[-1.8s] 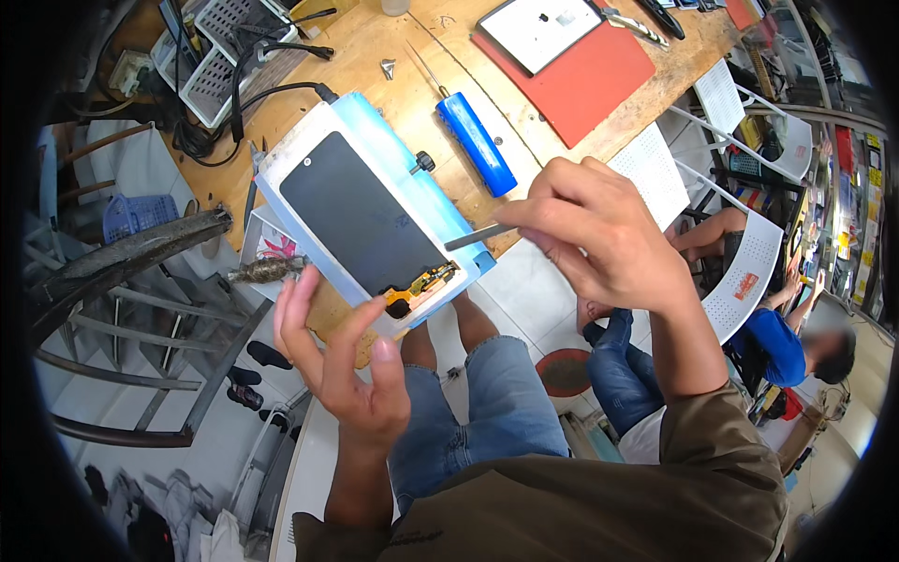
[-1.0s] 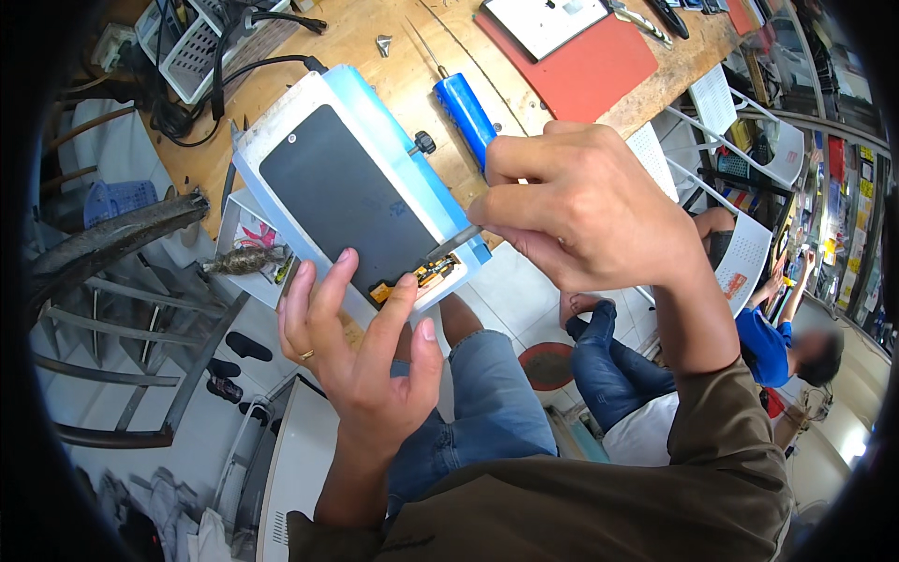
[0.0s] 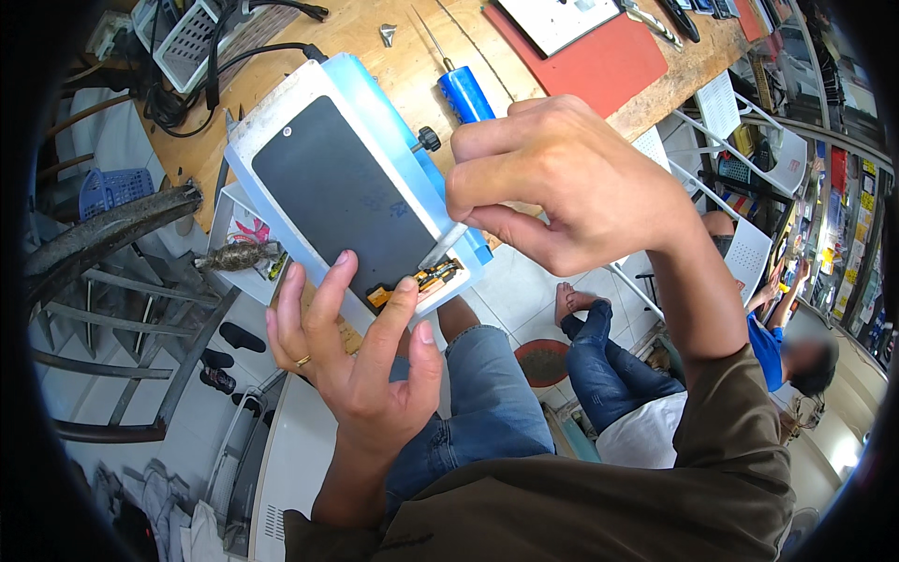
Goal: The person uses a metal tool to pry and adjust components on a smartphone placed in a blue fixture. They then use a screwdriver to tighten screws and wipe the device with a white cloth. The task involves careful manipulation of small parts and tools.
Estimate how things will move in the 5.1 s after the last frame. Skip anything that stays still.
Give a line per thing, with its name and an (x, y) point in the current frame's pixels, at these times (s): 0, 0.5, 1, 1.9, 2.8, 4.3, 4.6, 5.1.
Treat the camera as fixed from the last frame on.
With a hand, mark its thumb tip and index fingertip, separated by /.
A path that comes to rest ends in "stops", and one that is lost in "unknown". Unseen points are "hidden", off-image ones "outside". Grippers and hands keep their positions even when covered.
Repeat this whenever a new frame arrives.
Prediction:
flat metal pry tool: (448, 242) (436, 247) (431, 251) (451, 243) (458, 243) (456, 260) (445, 253) (419, 266)
right hand: (483, 217)/(486, 209) (474, 223)/(470, 213) (464, 231)/(468, 221) (490, 217)/(488, 211) (502, 224)/(494, 217) (502, 242)/(495, 227) (489, 241)/(480, 226) (471, 246)/(464, 234)

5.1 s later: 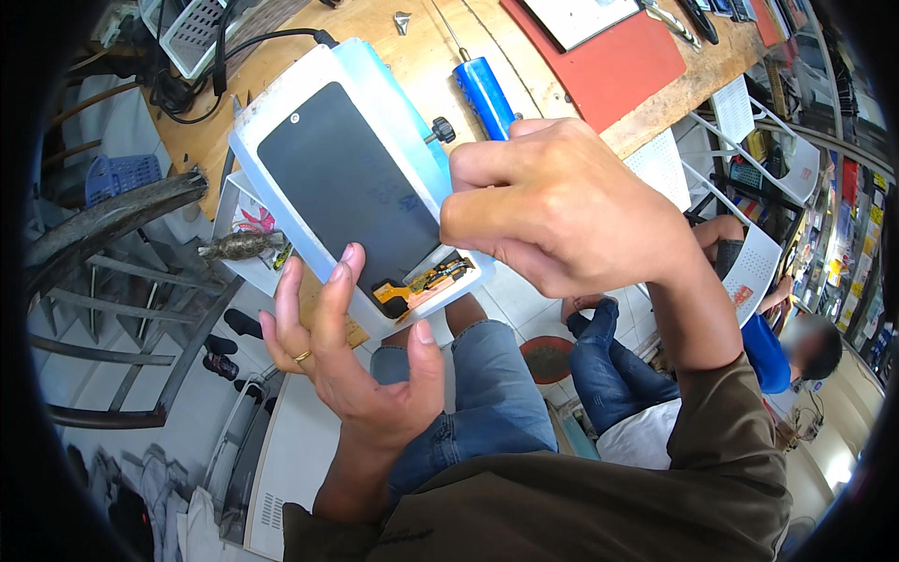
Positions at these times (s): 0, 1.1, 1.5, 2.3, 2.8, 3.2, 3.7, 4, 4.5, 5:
flat metal pry tool: (428, 261) (419, 267) (416, 266) (402, 256) (416, 260) (411, 264) (409, 265) (405, 266) (400, 267) (398, 268)
left hand: (420, 322)/(343, 261) (405, 336)/(341, 289) (404, 337)/(333, 286) (398, 338)/(321, 288) (398, 344)/(331, 302) (399, 342)/(332, 299) (397, 343)/(332, 298) (397, 343)/(333, 300) (399, 341)/(332, 297) (374, 322)/(353, 284)
right hand: (483, 243)/(477, 230) (494, 247)/(467, 233) (494, 244)/(460, 234) (465, 232)/(452, 227) (486, 235)/(454, 231) (486, 239)/(452, 234) (483, 243)/(451, 237) (484, 246)/(450, 238) (477, 249)/(444, 241) (472, 242)/(441, 242)

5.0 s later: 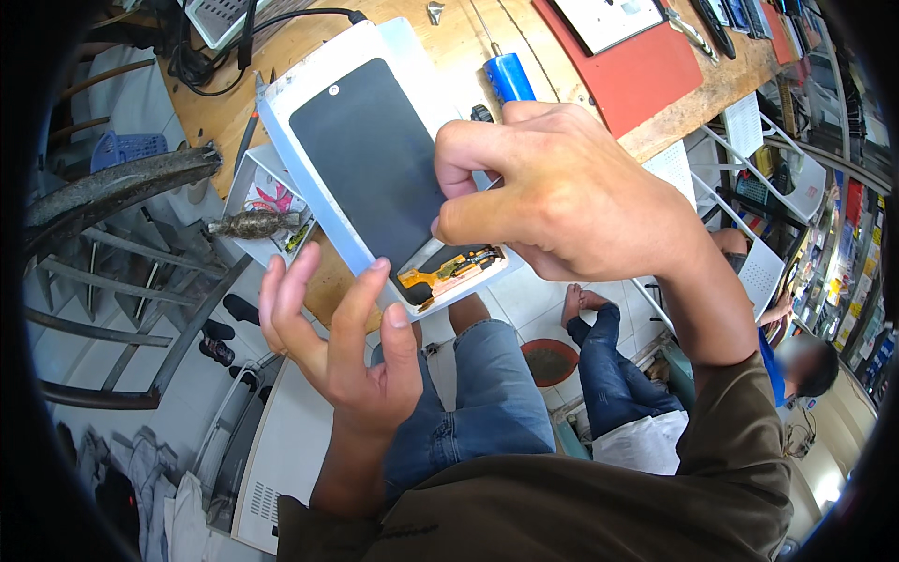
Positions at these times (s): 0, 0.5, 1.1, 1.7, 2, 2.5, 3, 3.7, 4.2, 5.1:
flat metal pry tool: (423, 254) (451, 247) (442, 253) (438, 254) (442, 242) (427, 256) (426, 258) (434, 256) (442, 255) (443, 251)
left hand: (392, 309)/(373, 269) (397, 293)/(386, 254) (397, 293)/(387, 253) (397, 293)/(385, 253) (396, 293)/(385, 255) (400, 291)/(388, 254) (400, 296)/(392, 271) (405, 295)/(395, 292) (407, 309)/(401, 305) (439, 314)/(409, 293)
right hand: (499, 233)/(469, 230) (528, 225)/(495, 218) (511, 232)/(481, 226) (510, 241)/(479, 229) (516, 221)/(483, 212) (500, 234)/(465, 231) (496, 238)/(464, 232) (511, 232)/(484, 224) (520, 229)/(487, 223) (509, 219)/(485, 217)

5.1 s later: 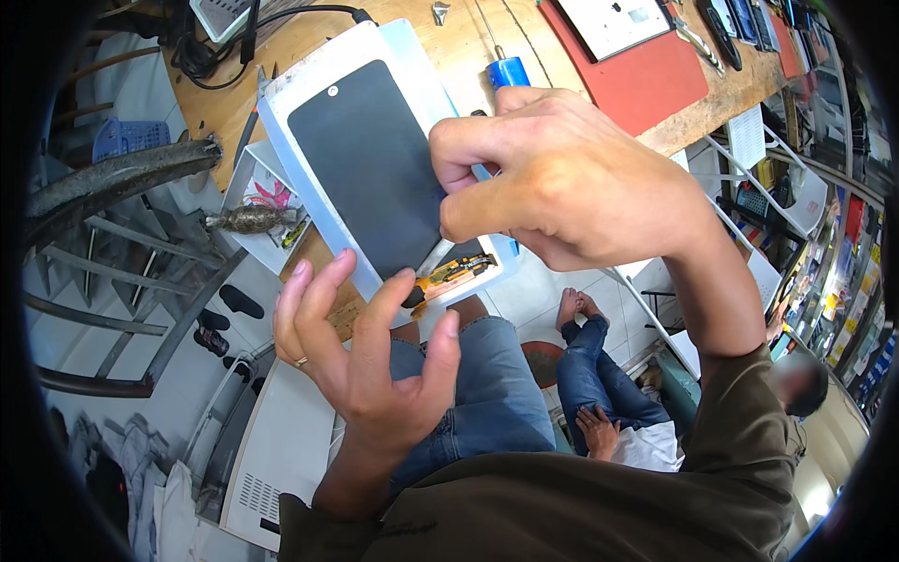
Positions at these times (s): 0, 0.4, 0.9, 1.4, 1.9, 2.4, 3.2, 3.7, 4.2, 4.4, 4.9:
flat metal pry tool: (437, 254) (431, 260) (429, 255) (438, 256) (461, 248) (481, 237) (431, 264) (438, 262) (475, 246) (487, 241) (452, 255)
left hand: (431, 317)/(402, 294) (408, 300)/(399, 292) (412, 301)/(405, 295) (413, 300)/(396, 297) (403, 302)/(396, 296) stops
right hand: (504, 225)/(480, 223) (506, 232)/(481, 228) (502, 220)/(480, 216) (505, 219)/(504, 214) (537, 225)/(516, 215) (554, 214)/(527, 209) (512, 252)/(478, 234) (525, 255)/(492, 232) (556, 224)/(525, 214) (558, 220)/(529, 210) (531, 234)/(505, 224)

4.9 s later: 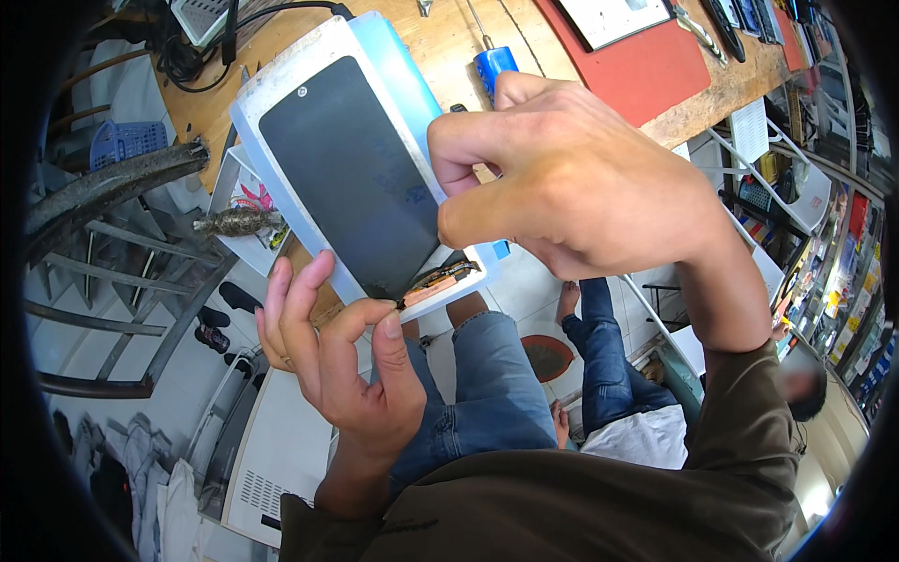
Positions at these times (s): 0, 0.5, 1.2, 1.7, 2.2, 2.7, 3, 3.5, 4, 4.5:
flat metal pry tool: (435, 259) (416, 271) (460, 252) (474, 243) (453, 255) (438, 262) (430, 265) (416, 275) (432, 267) (452, 259)
right hand: (519, 235)/(491, 226) (504, 251)/(468, 241) (542, 228)/(509, 220) (553, 216)/(511, 216) (532, 222)/(498, 225) (519, 227)/(489, 233) (505, 236)/(476, 236) (494, 260)/(466, 251) (517, 244)/(484, 242) (534, 231)/(500, 230)

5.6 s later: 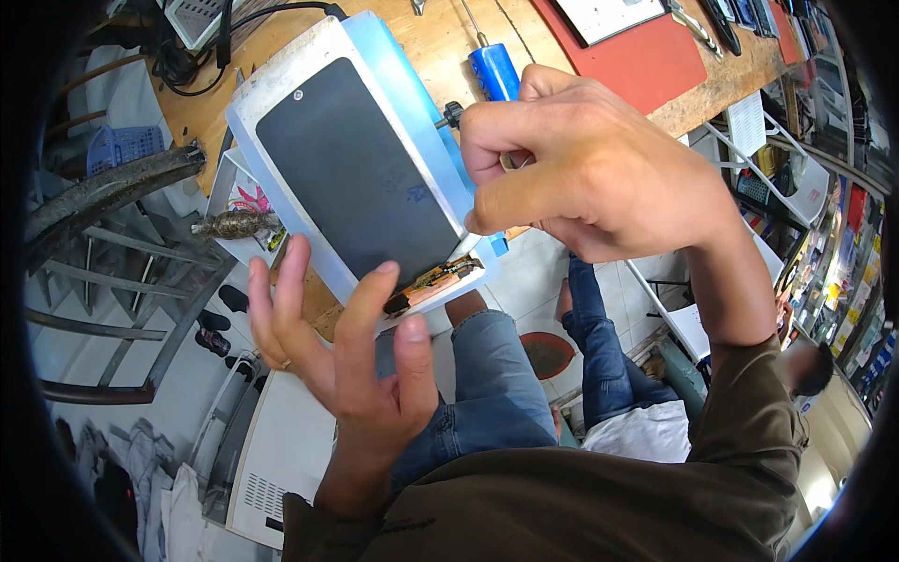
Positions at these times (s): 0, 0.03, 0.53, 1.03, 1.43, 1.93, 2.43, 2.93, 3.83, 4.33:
flat metal pry tool: (464, 246) (464, 245) (466, 237) (474, 235) (484, 235) (475, 240) (472, 241) (462, 247) (447, 251) (436, 256)
orange and black phone flex cable: (434, 282) (434, 282) (443, 266) (444, 267) (447, 269) (445, 271) (443, 273) (442, 274) (440, 272) hidden
left hand: (405, 306)/(387, 289) (410, 307)/(391, 286) (419, 274)/(398, 273) (424, 273)/(404, 273) (424, 274)/(404, 280) unknown
right hand: (540, 217)/(499, 217) (539, 219)/(497, 220) (538, 215)/(506, 207) (553, 218)/(516, 201) (562, 212)/(525, 201) (553, 214)/(519, 204) (546, 215)/(515, 205) (538, 224)/(508, 216) (531, 239)/(495, 223) (519, 252)/(481, 232)

